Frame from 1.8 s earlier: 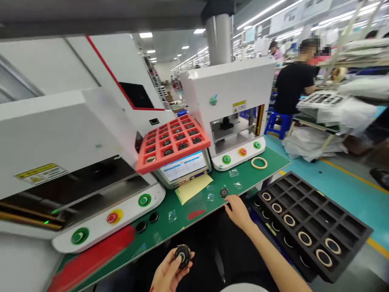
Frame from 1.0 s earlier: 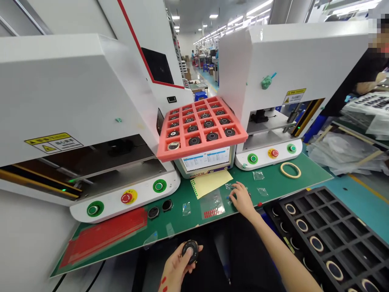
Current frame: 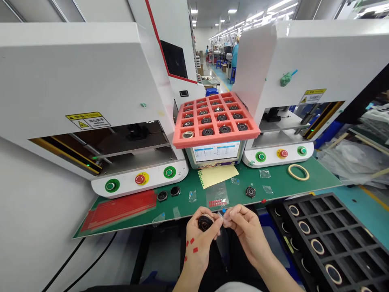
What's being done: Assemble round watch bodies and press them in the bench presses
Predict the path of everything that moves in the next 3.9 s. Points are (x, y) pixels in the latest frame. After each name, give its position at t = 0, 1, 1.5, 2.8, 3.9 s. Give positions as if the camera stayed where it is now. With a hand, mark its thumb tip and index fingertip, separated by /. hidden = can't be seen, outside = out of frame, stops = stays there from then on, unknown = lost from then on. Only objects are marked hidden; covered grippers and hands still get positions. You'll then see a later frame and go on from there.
round watch body with gold bezel: (205, 222) (209, 231) (212, 234) (208, 227) (214, 226)
clear protective film with blue tab: (224, 216) (229, 217) (228, 222) (232, 222) (235, 225)
left hand: (222, 218)/(212, 220) (227, 227)/(217, 229) (229, 235)/(220, 238) (226, 224)/(216, 226) (216, 218)/(220, 222)
right hand: (230, 211)/(231, 219) (235, 211)/(236, 218) (234, 217)/(234, 209) (233, 218)/(239, 211) (235, 218)/(240, 219)

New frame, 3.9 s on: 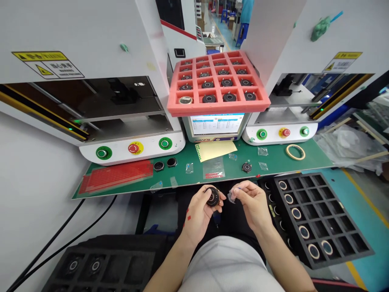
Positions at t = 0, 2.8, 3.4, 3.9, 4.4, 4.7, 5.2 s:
round watch body with gold bezel: (212, 196) (320, 225) (322, 228) stops
clear protective film: (233, 157) (233, 157) (233, 157) (233, 157) (237, 154) (253, 163) (243, 163)
left hand: (214, 188)/(217, 193) (237, 215)/(230, 208) (226, 209)/(226, 207) (205, 210)/(204, 207) (207, 211)/(206, 208) (212, 211)/(213, 207) (218, 211)/(218, 208)
right hand: (233, 190)/(237, 191) (314, 224)/(316, 224) (256, 174)/(255, 172) (233, 153)/(235, 152) (240, 151)/(240, 152) (256, 161)/(255, 163) (245, 170)/(244, 157)

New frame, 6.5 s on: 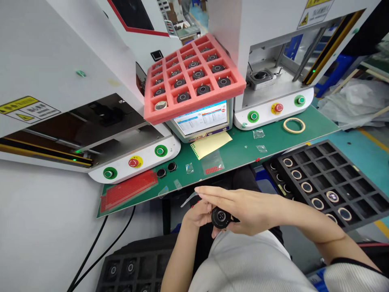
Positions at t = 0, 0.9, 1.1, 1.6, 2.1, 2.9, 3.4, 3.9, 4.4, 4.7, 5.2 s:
round watch body with gold bezel: (221, 217) (212, 188) (212, 188) (214, 189) (216, 188) (326, 177) (323, 180) (321, 183) hidden hidden hidden
clear protective film: (188, 199) (220, 190) (217, 192) (216, 191) hidden hidden hidden hidden hidden hidden hidden
left hand: (212, 206)/(221, 217) (208, 183)/(217, 183) (202, 186)/(215, 182) (210, 188)/(215, 182) (215, 187)/(219, 183) (228, 192)/(222, 188) (225, 195)/(221, 193) (201, 196)/(192, 193) (200, 191)/(190, 188) (200, 189)/(191, 186) (205, 188)/(192, 184)
right hand: (231, 224)/(196, 196) (223, 189)/(227, 177) (218, 193)/(227, 184) (215, 194)/(222, 187) (218, 192)/(223, 185) (318, 175)/(321, 175) (314, 180)/(317, 179) (314, 183)/(314, 182) (315, 165)/(316, 165) (289, 148)/(288, 144) (245, 196)/(241, 194)

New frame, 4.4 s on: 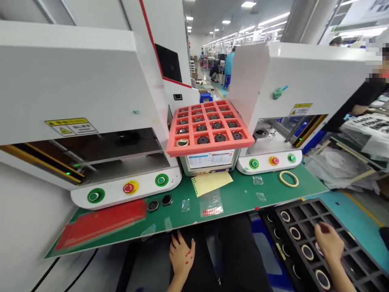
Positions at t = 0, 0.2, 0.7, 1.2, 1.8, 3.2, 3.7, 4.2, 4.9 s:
round black watch body: hidden hidden outside outside hidden outside hidden hidden (215, 259)
left hand: (189, 237)/(178, 231) (189, 234)/(179, 228) (196, 234)/(182, 225) (189, 264)/(185, 263) (198, 265)/(197, 283) outside unknown
right hand: (314, 224)/(314, 224) (288, 201)/(287, 196) (242, 253)/(236, 249) (227, 257)/(227, 254) outside (215, 266)/(216, 271) (211, 254)/(215, 261) (223, 242)/(223, 250) (224, 267)/(232, 237)

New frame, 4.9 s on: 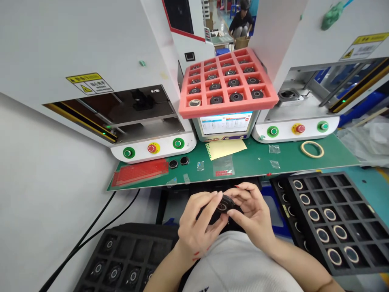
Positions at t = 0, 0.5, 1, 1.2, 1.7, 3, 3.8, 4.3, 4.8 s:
round black watch body: (223, 206) (223, 225) (224, 214) (228, 215) (235, 220) (216, 195) (224, 204) (228, 210) (227, 215)
small red sticker: (236, 186) (229, 182) hidden hidden hidden (210, 189) (223, 200) (222, 202) (222, 204)
left hand: (223, 209)/(225, 196) (217, 246)/(229, 209) (227, 232)/(226, 200) (233, 230)/(226, 199) (235, 233)/(235, 206) (212, 185)/(218, 194) (223, 201)/(230, 203) (229, 211)/(236, 200) (222, 206)/(233, 214)
right hand: (229, 209)/(239, 189) (230, 227)/(231, 184) (240, 203)/(246, 194) (236, 224)/(240, 227) (234, 225)/(239, 229) (241, 199)/(247, 203) (222, 203)/(214, 190) (228, 208)/(223, 203) (232, 227)/(229, 198)

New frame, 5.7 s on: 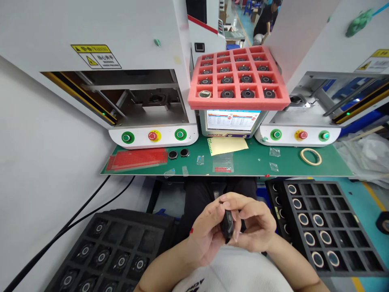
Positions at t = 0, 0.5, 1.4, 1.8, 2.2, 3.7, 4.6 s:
round black watch body: (227, 225) (229, 227) (230, 219) (229, 212) (246, 161) stops
left hand: (225, 204)/(228, 218) (226, 208)/(232, 223) (230, 201)/(235, 214) (226, 201)/(234, 211) (223, 178)/(226, 177) (216, 177)/(216, 193) (101, 247)/(94, 255)
right hand: (227, 245)/(242, 218) (230, 248)/(243, 225) (233, 243)/(244, 219) (229, 233)/(244, 203) (242, 168)/(248, 160) (219, 210)/(217, 214) (230, 201)/(231, 201)

